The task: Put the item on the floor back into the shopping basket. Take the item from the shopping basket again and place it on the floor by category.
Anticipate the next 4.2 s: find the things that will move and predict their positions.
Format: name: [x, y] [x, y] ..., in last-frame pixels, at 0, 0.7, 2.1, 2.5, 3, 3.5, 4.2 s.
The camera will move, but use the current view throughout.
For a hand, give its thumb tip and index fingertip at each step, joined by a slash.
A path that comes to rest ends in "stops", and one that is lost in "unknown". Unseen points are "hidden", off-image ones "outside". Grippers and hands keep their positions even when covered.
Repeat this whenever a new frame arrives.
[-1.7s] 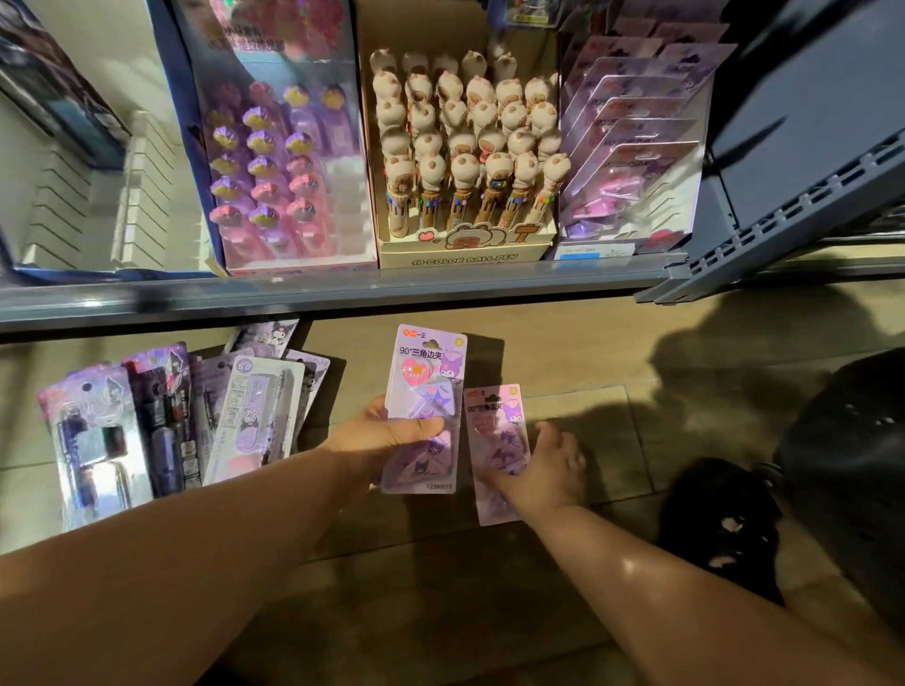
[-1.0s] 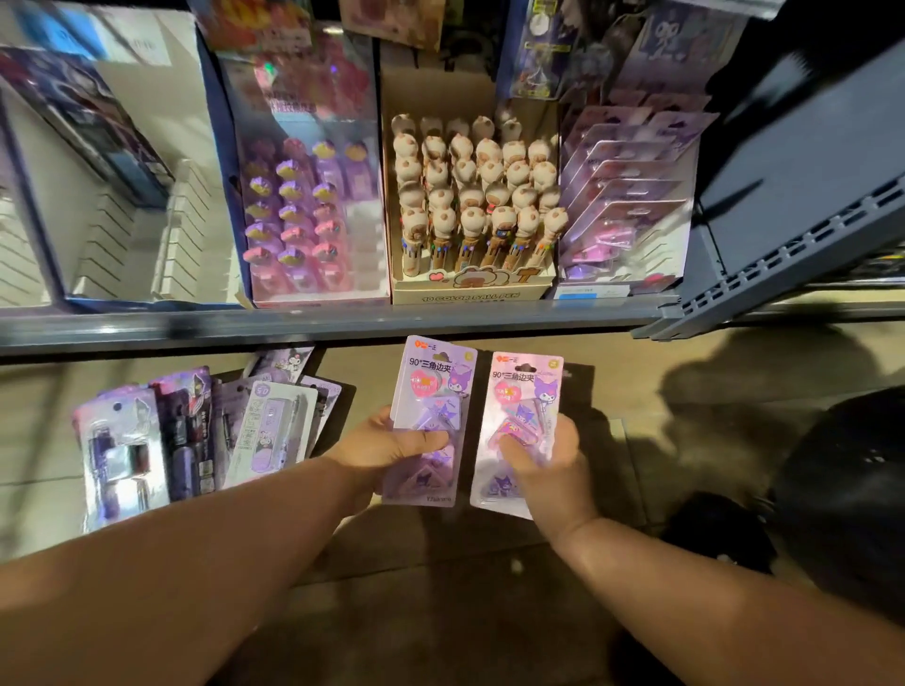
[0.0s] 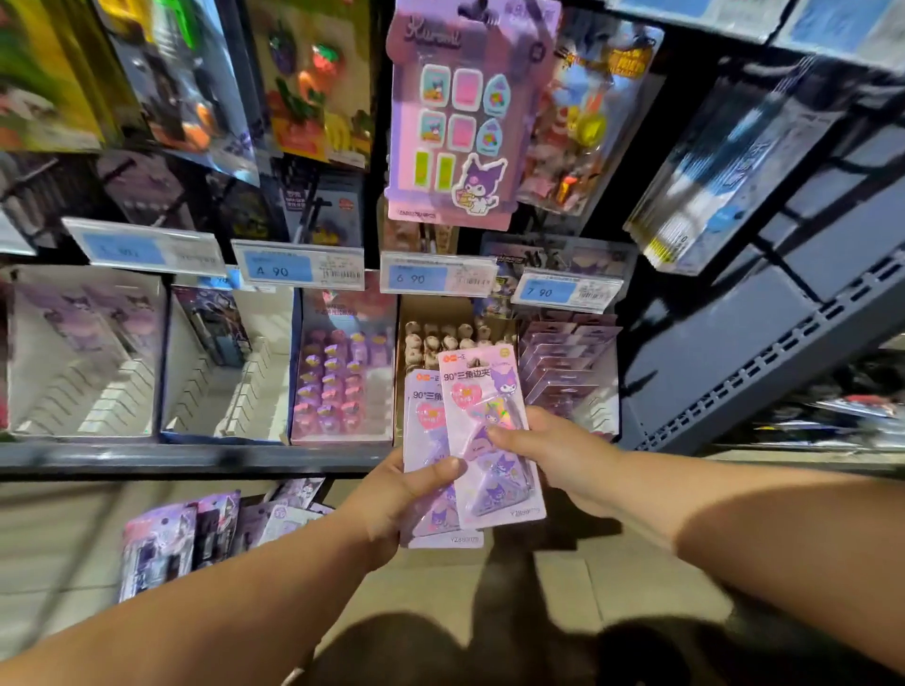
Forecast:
pink corner clip pack: [491, 436] [571, 441] [636, 377] [644, 344] [612, 342] [600, 346] [602, 348]
pink corner clip pack: [430, 460] [508, 444] [546, 401] [557, 381] [577, 382] [573, 378] [569, 380]
left hand: [463, 472]/[464, 446] [552, 458]/[542, 436] [570, 411]/[553, 395] [583, 385]/[563, 377] [594, 387]/[589, 378] [594, 385]/[578, 378] [587, 386]/[576, 382]
right hand: [475, 431]/[470, 421] [555, 379]/[587, 346] [662, 322]/[642, 329] [681, 301]/[656, 299] [638, 307]/[626, 308] [628, 318]/[621, 316] [618, 316]/[624, 315]

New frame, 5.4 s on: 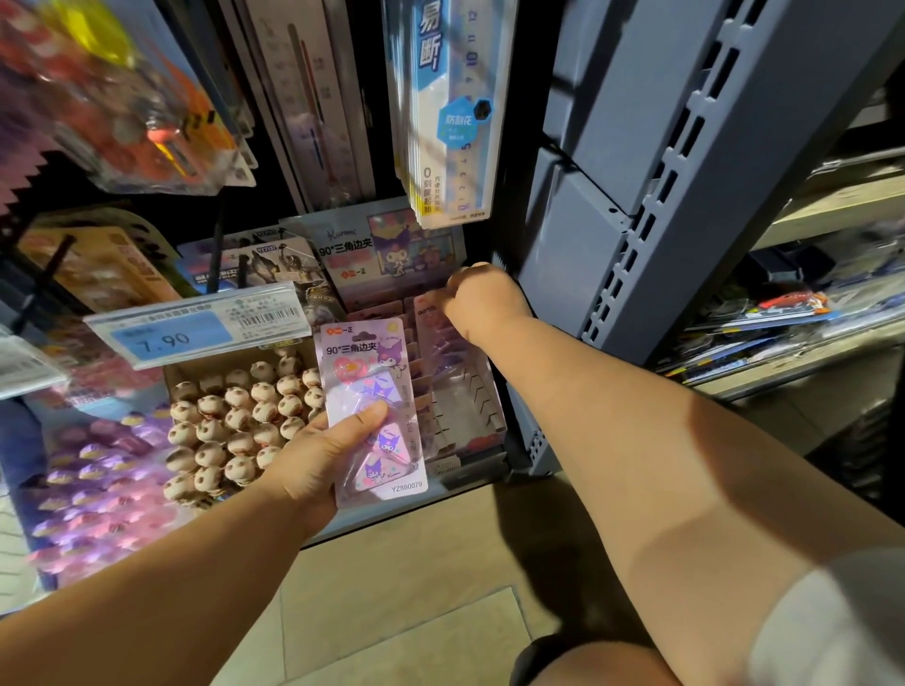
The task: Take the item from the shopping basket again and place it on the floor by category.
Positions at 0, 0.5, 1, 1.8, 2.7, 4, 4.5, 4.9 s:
left hand: [390, 419]/[397, 408] [389, 419]/[393, 410] [392, 422]/[393, 411] [389, 427]/[395, 409] [384, 432]/[398, 407] [380, 430]/[400, 410] [375, 419]/[388, 405] [372, 413]/[384, 403]
right hand: [428, 287]/[452, 288] [430, 283]/[450, 297] [461, 301]/[466, 278] [465, 306]/[456, 282] [463, 305]/[454, 281] [467, 299]/[452, 281] stops

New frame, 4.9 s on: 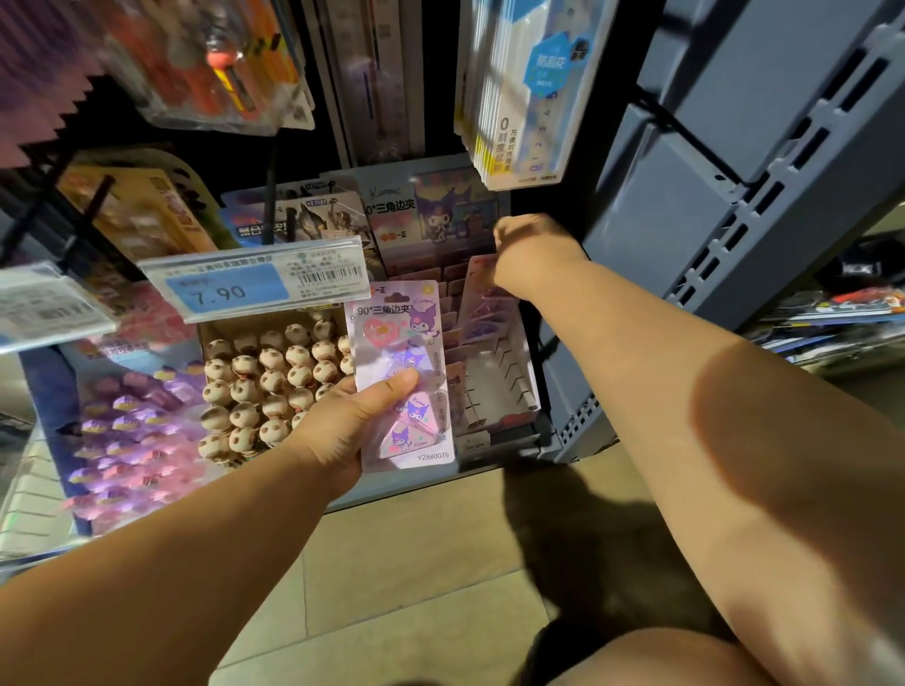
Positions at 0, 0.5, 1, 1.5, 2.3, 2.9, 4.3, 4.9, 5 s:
pink corner clip pack: [485, 300] [486, 315] [487, 319] [484, 339] hidden hidden hidden [483, 317] [483, 317]
pink corner clip pack: [400, 376] [395, 372] [394, 373] [396, 374] [419, 387] [456, 384] [494, 339] [492, 361] [490, 358]
left hand: [416, 385]/[425, 376] [410, 380]/[418, 377] [409, 383]/[418, 374] [410, 382]/[417, 375] [445, 410]/[443, 385] [403, 371]/[424, 381] [401, 396]/[411, 392] stops
right hand: [512, 267]/[499, 256] [492, 285]/[501, 265] [494, 290]/[504, 274] [502, 304]/[500, 293] [420, 306]/[439, 298] [453, 303]/[457, 289] [493, 298]/[521, 320] [509, 345]/[509, 347] [512, 334]/[505, 333]

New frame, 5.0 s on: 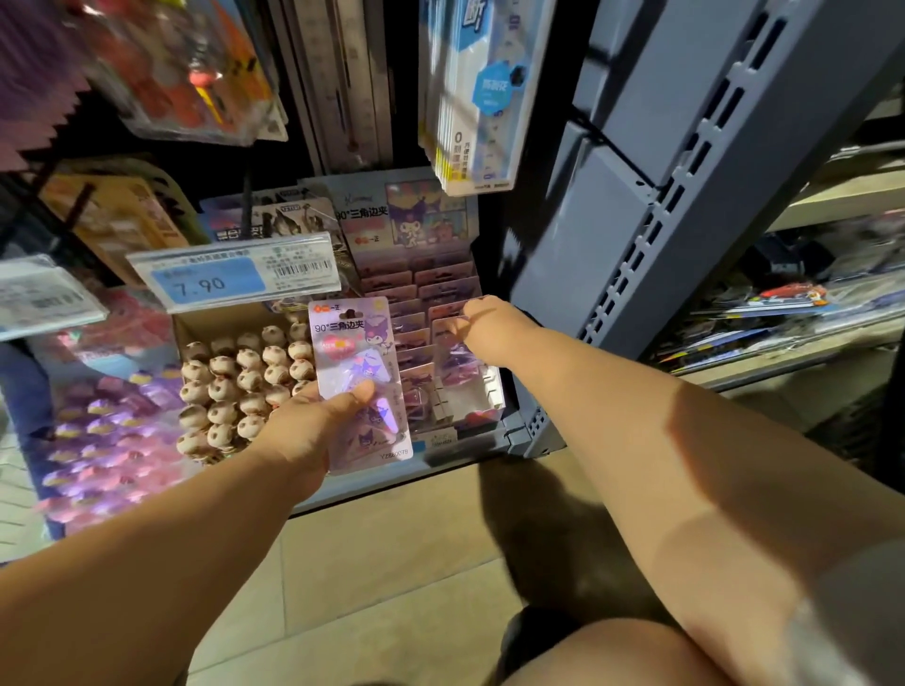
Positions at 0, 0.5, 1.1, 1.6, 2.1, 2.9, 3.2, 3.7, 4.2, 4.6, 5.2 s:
pink corner clip pack: [361, 383] [368, 384] [416, 366] [482, 340] [455, 344] [466, 348] [463, 349] [464, 364] [460, 368] stops
left hand: [374, 389]/[385, 383] [380, 391]/[385, 380] [427, 390]/[414, 384] [395, 377]/[392, 352] [378, 367]/[385, 365] [370, 372]/[379, 370] [371, 374]/[379, 370] [377, 370]/[390, 369] [378, 369]/[386, 372] [377, 371]/[386, 370] [335, 382]/[338, 380]
right hand: [478, 331]/[473, 332] [416, 266]/[434, 282] [416, 316]/[422, 304] [490, 289]/[466, 283] [504, 310]/[481, 318] [522, 311]/[480, 307] [511, 311]/[481, 315] [505, 332]/[477, 336] [481, 343]/[476, 345] [470, 339]/[473, 340] [458, 315]/[479, 326]

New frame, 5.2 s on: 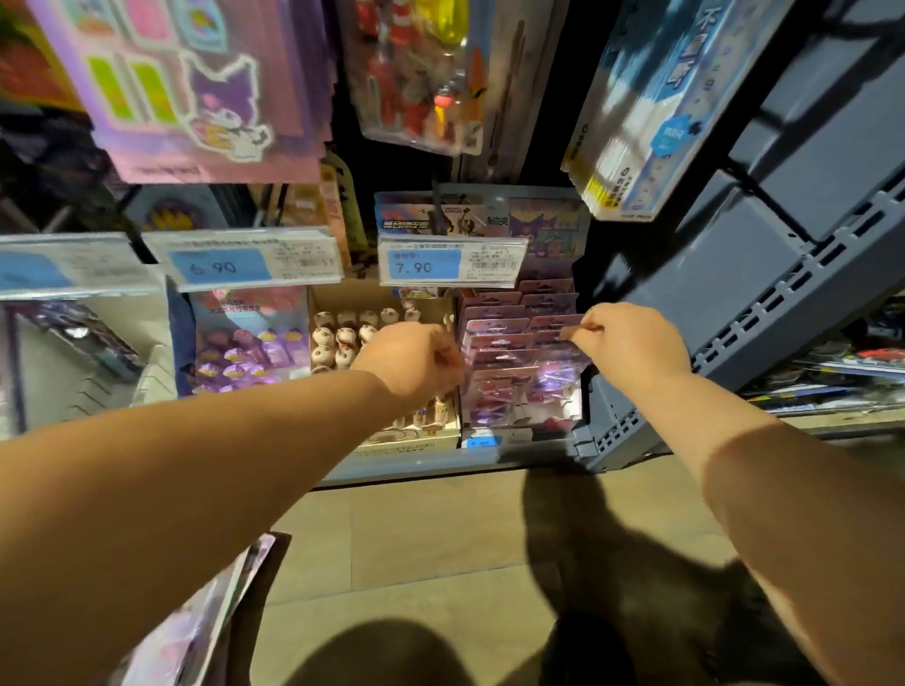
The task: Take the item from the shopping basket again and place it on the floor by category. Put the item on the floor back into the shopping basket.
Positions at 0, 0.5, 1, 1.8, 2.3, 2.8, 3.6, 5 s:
lilac Kuromi pen pack: hidden [178, 637] [178, 637] [198, 658] [30, 644] outside outside outside
left hand: [461, 366]/[460, 366] [45, 554]/[49, 541] outside/[35, 681] outside/[87, 611] outside/[84, 612] [12, 591]/[19, 578] outside outside/[8, 630]
right hand: [570, 325]/[585, 338] [293, 523]/[338, 534] [173, 613]/[256, 580] [200, 644]/[234, 625] [94, 593]/[97, 578] [32, 643]/[51, 594] [183, 557]/[232, 547] outside/[66, 552]

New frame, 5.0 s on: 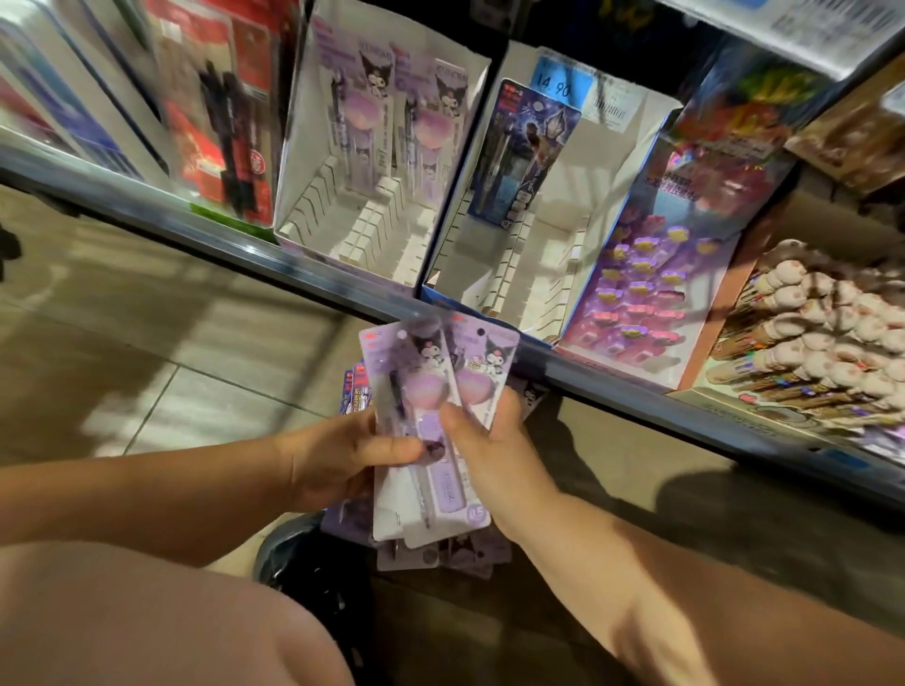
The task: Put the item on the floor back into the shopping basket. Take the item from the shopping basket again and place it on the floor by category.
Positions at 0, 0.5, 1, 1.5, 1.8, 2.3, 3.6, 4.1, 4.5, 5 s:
lilac Kuromi pen pack: [478, 393] [407, 389] [406, 396] [438, 394] [467, 402] [468, 374] hidden hidden [274, 238] [247, 245]
lilac Kuromi pen pack: [427, 431] [362, 423] [357, 429] [379, 434] [413, 429] [401, 412] [291, 387] [270, 288] [205, 271] [186, 274]
lilac Kuromi pen pack: hidden [496, 426] [493, 428] [534, 470] [528, 496] [521, 434] [405, 376] [378, 306] [383, 170] [354, 79]
left hand: [435, 474]/[454, 447] [386, 458]/[399, 426] [382, 466]/[397, 434] [395, 470]/[401, 451] [431, 474]/[443, 442] [430, 455]/[441, 416] [364, 398]/[389, 353] [329, 317]/[347, 275] [263, 289]/[278, 255] [238, 289]/[258, 261]
right hand: [433, 405]/[460, 383] [501, 420]/[524, 431] [491, 417]/[501, 440] [534, 477]/[530, 462] [539, 495]/[526, 477] [533, 431]/[522, 423] [425, 350]/[424, 344] [395, 221]/[396, 189] [426, 83]/[422, 74] outside

